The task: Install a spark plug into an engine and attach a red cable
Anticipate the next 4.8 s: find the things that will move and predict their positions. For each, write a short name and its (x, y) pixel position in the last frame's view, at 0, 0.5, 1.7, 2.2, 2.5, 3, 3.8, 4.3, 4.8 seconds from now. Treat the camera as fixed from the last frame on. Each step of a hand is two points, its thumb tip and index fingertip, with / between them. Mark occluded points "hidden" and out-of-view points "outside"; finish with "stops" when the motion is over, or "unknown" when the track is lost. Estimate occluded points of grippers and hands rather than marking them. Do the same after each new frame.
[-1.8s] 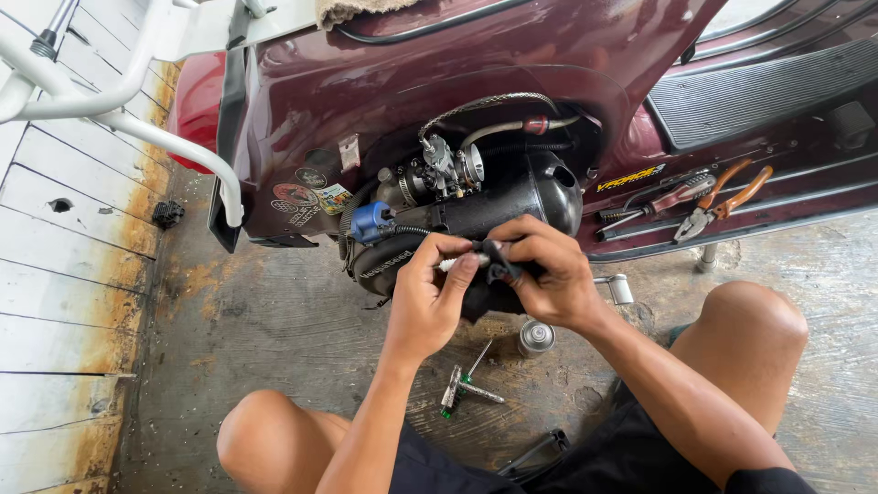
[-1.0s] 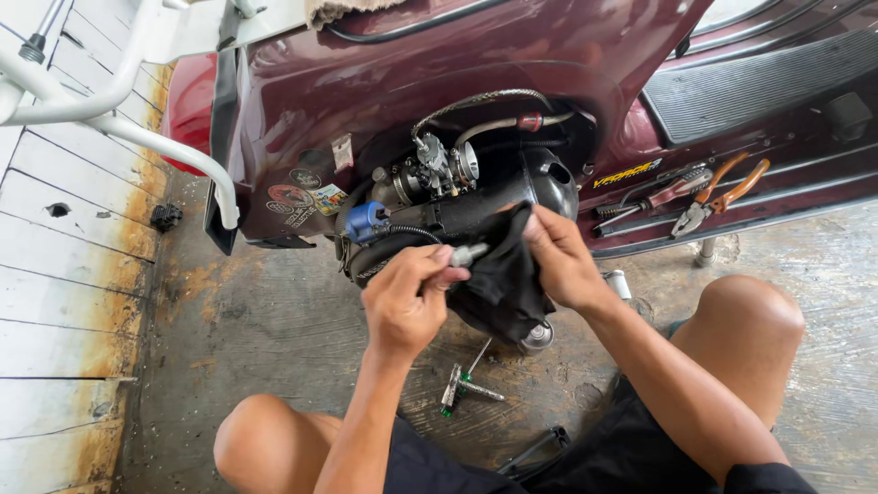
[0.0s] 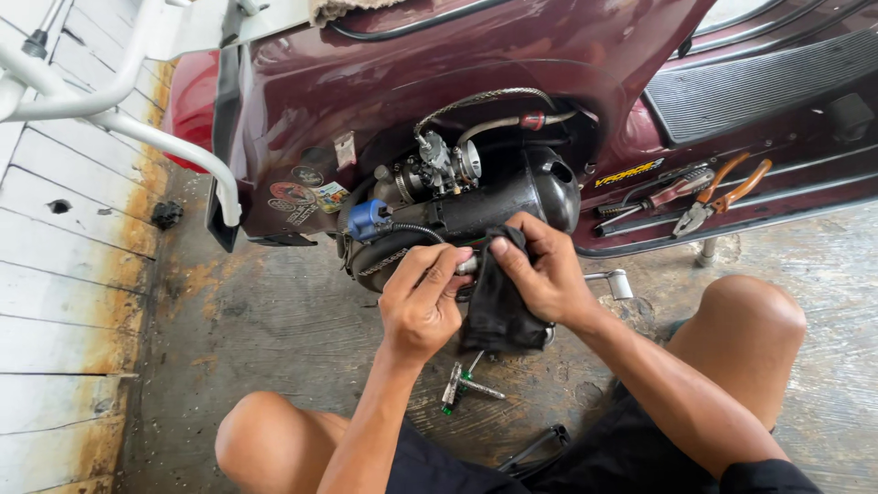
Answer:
spark plug: (464, 266) (459, 258) (476, 278) (466, 284) (449, 255) (499, 242) (572, 255) (646, 149) (583, 156)
black cloth: (499, 299) (505, 280) (514, 322) (507, 314) (667, 203) (775, 140) (798, 158) stops
left hand: (470, 265)/(469, 253) (458, 261)/(454, 244) (492, 277)/(484, 266) (482, 273)/(488, 268) (450, 263)/(455, 249) (507, 255)/(502, 231) (576, 258)/(559, 243) (454, 223)/(445, 218) (439, 226)/(437, 222)
right hand: (500, 239)/(500, 250) (513, 256)/(501, 221) (505, 245)/(502, 272) (510, 258)/(492, 260) (758, 121)/(734, 106) (775, 118)/(804, 103) (584, 284)/(598, 241) (666, 161)/(675, 142) (596, 152)/(592, 135)

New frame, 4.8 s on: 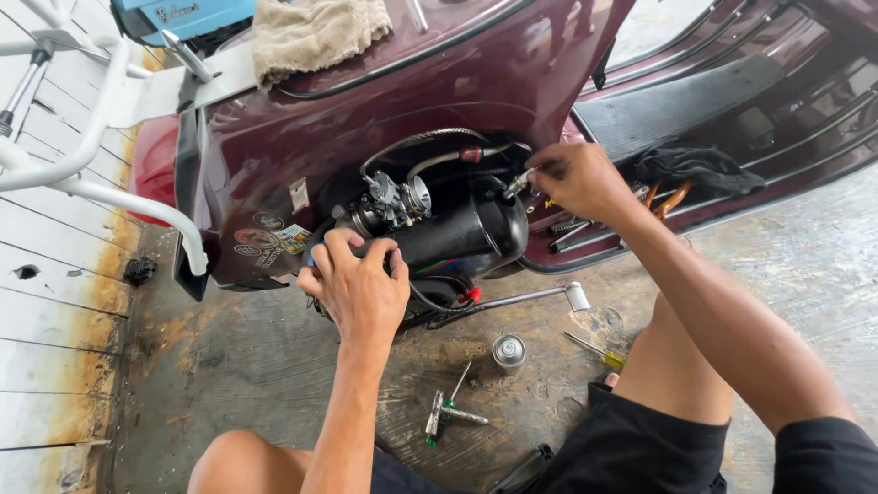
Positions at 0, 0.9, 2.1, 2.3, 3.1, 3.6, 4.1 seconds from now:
spark plug: (519, 184) (505, 200) stops
right hand: (528, 180)/(524, 165) (504, 201)/(502, 191) (506, 200)/(513, 197) (505, 198)/(513, 195) (498, 190)/(524, 206) (504, 199)/(523, 203) (511, 200)/(509, 188)

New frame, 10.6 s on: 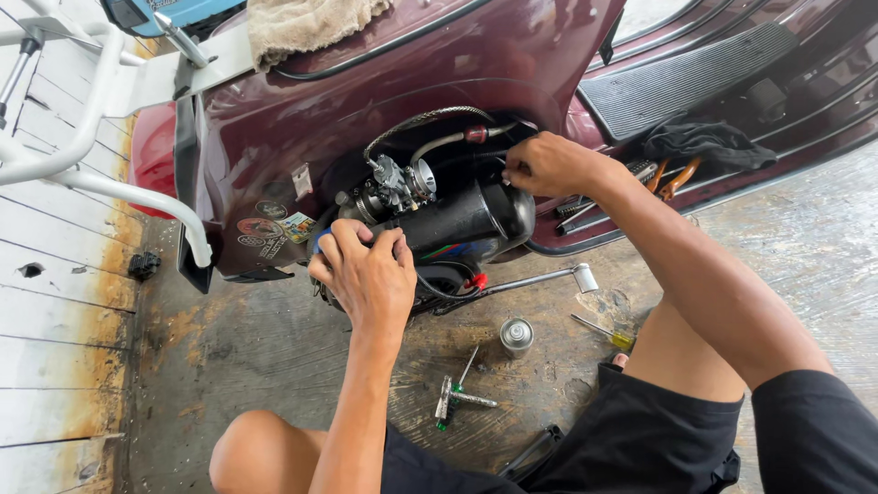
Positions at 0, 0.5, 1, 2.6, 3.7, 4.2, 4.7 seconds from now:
T-shaped metal socket wrench: (457, 397) (457, 397) (457, 397) (454, 394) (546, 138) (533, 155) (533, 155)
left hand: (398, 243)/(395, 243) (396, 242)/(394, 242) (398, 242)/(395, 244) (404, 247)/(399, 244) (404, 239)/(408, 226) (406, 239)/(408, 228) (405, 242)/(403, 232)
right hand: (510, 179)/(512, 176) (506, 182)/(513, 177) (507, 184)/(511, 176) (472, 390)/(467, 384) (549, 151)/(562, 130) (540, 170)/(532, 135) (526, 169)/(527, 145)

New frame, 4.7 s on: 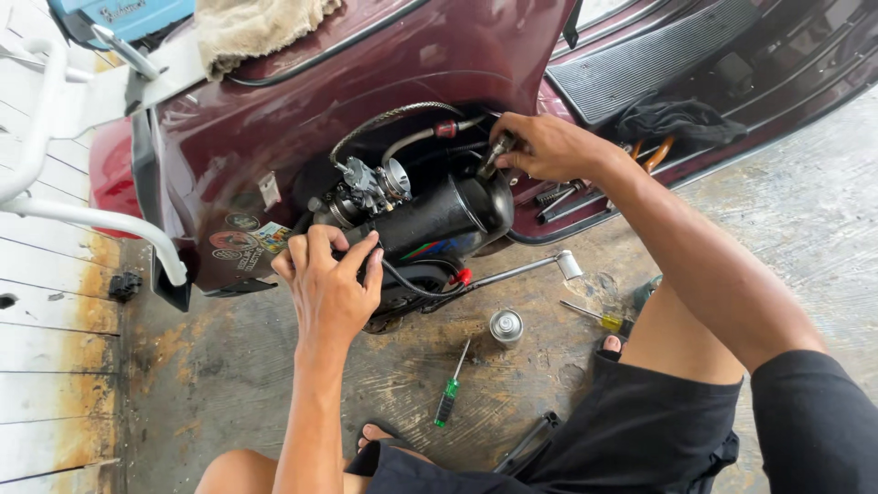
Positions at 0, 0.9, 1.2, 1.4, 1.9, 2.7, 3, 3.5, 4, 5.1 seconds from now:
T-shaped metal socket wrench: (497, 155) (480, 160) (509, 167) (495, 152) (496, 153) (495, 158) (503, 168) (480, 184) (502, 170) (500, 197)
right hand: (494, 168)/(493, 143) (480, 145)/(506, 147) (492, 163)/(493, 143) (492, 161)/(482, 139) (493, 160)/(485, 145) (502, 156)/(486, 147) (482, 171)/(478, 158) (473, 159)/(494, 156) (494, 132)/(506, 143) (482, 170)/(484, 158)

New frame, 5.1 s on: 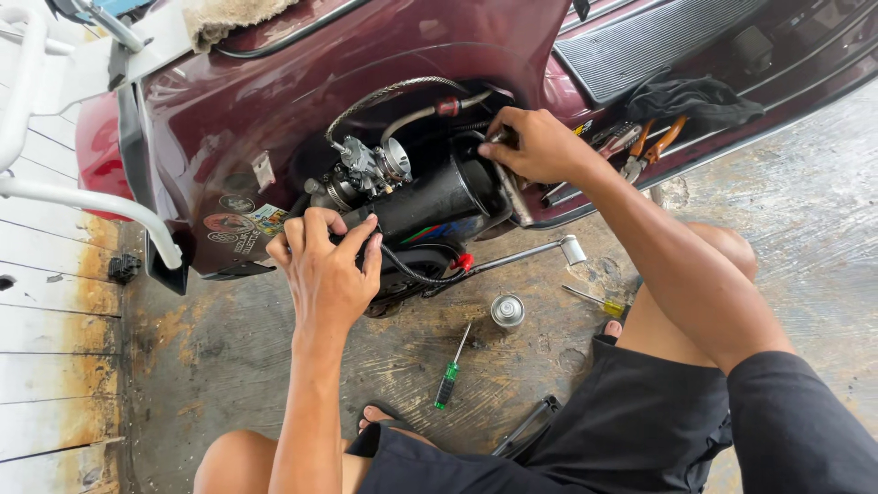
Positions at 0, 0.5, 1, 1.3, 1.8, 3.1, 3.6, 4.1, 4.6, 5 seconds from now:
T-shaped metal socket wrench: (505, 178) (471, 158) (506, 137) (498, 140) (498, 175) (499, 142) (499, 137) (499, 139) (510, 150) (503, 154)
right hand: (486, 150)/(489, 138) (477, 131)/(504, 140) (491, 137)/(496, 117) (494, 142)/(491, 121) (481, 148)/(495, 140) (493, 145)/(487, 130) (492, 146)/(490, 122) (491, 143)/(491, 128) (484, 150)/(500, 125) (506, 187)/(524, 187)

